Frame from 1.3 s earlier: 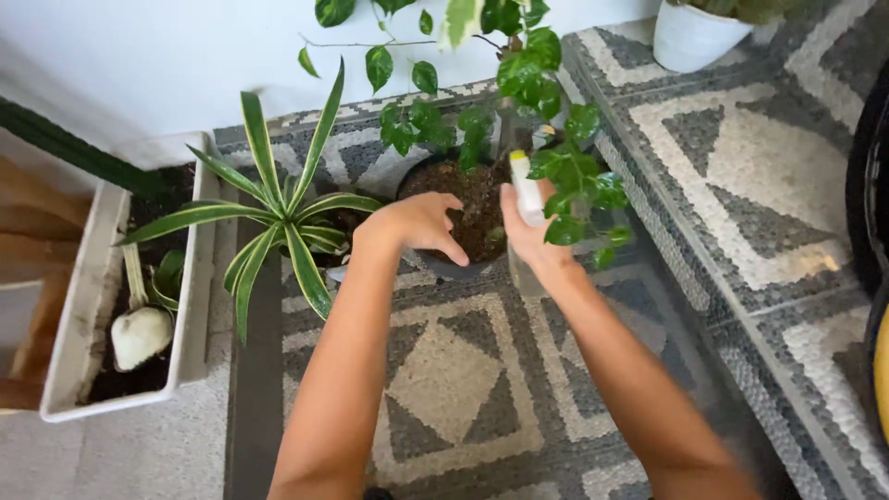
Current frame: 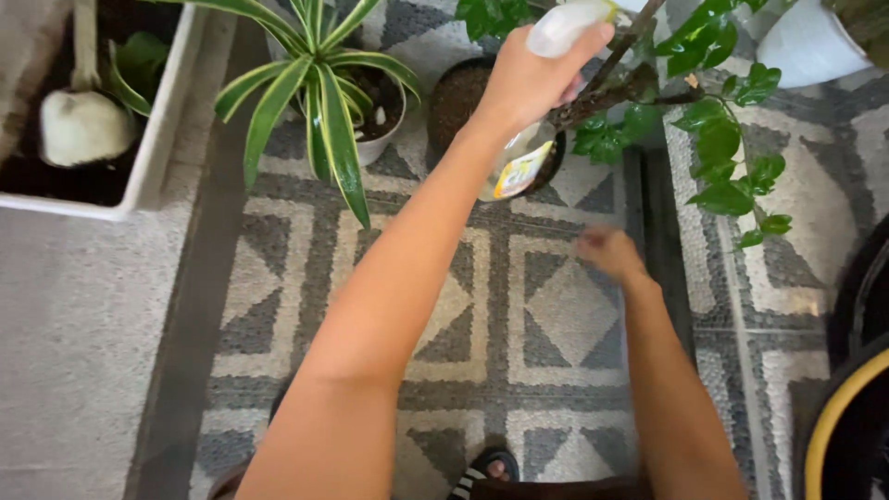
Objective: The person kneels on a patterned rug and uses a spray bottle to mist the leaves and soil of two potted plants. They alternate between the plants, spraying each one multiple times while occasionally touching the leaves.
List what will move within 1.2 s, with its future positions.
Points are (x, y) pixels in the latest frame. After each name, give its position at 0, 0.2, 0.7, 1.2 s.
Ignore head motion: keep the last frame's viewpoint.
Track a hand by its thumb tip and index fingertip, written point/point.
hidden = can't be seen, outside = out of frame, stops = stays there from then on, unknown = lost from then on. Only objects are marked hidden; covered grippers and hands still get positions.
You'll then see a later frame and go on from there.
left hand: (602, 38)/(596, 52) (604, 56)/(595, 70) (617, 75)/(582, 110) (588, 104)/(544, 130)
right hand: (578, 244)/(586, 235) (600, 200)/(599, 195) (624, 174)/(614, 173) (611, 169)/(605, 168)

